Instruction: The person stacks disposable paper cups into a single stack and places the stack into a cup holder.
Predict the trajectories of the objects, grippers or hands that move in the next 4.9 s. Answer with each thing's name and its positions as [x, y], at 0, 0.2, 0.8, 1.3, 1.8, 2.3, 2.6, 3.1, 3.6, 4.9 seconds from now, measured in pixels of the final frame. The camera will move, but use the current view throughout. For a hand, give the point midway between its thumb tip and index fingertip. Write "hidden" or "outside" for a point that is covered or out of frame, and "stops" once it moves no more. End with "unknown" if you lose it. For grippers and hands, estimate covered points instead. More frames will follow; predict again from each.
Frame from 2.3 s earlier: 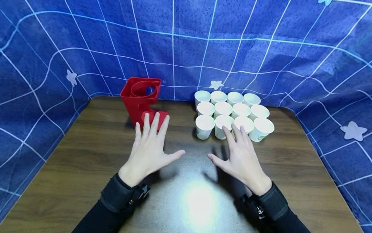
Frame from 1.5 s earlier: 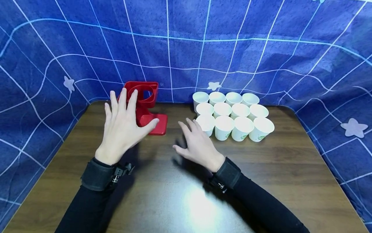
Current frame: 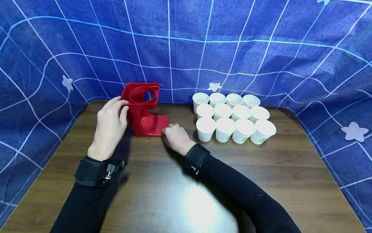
red plastic cup holder: [144, 110] [147, 112] [156, 120] [162, 126] stops
left hand: [123, 103] [126, 105] [135, 117] [142, 125] [143, 127] [146, 124] [176, 145] [194, 161] [196, 161] [202, 126]
right hand: [160, 136] [163, 138] [171, 147] [178, 153] [180, 154] [183, 153] [191, 153] [206, 153] [207, 162] [263, 121]

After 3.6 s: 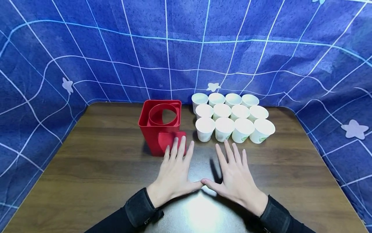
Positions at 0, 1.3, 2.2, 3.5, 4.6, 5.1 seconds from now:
white paper cup: [205, 129] [205, 128] [203, 141] [209, 170] stops
white paper cup: [263, 130] [261, 129] [262, 129] [263, 130] [268, 129] [267, 119]
left hand: [195, 161] [201, 126] [200, 141] [208, 172] [210, 174] [209, 175]
right hand: [206, 161] [261, 120] [257, 126] [268, 118] [268, 125] [265, 118]

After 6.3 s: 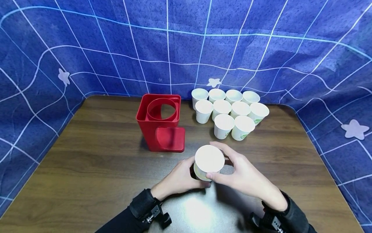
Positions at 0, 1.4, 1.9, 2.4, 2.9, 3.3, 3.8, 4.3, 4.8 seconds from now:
white paper cup: [209, 162] [206, 168] [207, 169] [206, 169] stops
white paper cup: [243, 127] [243, 127] [243, 127] [243, 126] [243, 127] [244, 127] [246, 129] [255, 130] [239, 134]
right hand: [205, 159] [224, 142] [250, 120] [246, 125] [242, 127] [242, 125] [244, 127] [252, 127] [237, 131]

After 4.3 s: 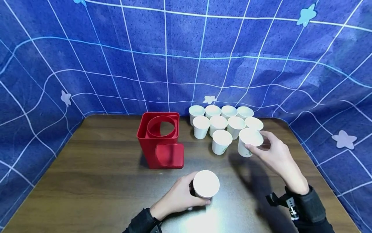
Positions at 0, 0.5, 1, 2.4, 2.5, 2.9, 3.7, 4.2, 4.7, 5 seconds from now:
white paper cup: [249, 141] [235, 145] [214, 162] [207, 184] stops
right hand: [247, 139] [233, 143] [216, 158] [204, 185] [204, 185] [204, 184] [221, 147] [218, 142] [217, 136] [218, 137]

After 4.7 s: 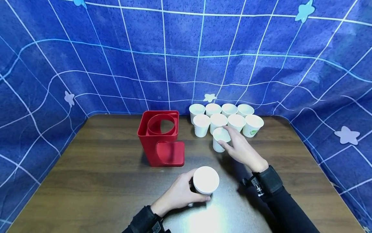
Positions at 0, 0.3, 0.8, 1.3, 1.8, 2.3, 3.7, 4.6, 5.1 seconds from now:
white paper cup: [221, 138] [222, 140] [222, 143] [217, 145] [210, 162] [209, 172] [206, 179] stops
right hand: [217, 134] [218, 134] [218, 137] [216, 140] [210, 155] [207, 166] [214, 156] [262, 110] [259, 116]

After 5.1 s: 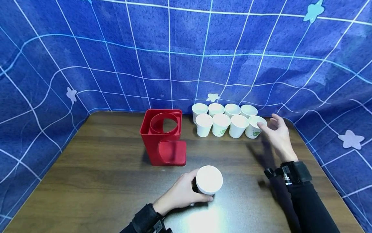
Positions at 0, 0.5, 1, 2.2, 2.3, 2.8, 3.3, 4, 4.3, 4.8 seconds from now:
white paper cup: [255, 126] [255, 125] [256, 126] [241, 136] [234, 142] [213, 164] [208, 173] [208, 178] stops
right hand: [263, 117] [257, 121] [254, 124] [241, 134] [235, 140] [214, 162] [206, 171] [205, 178] [205, 178] [213, 170]

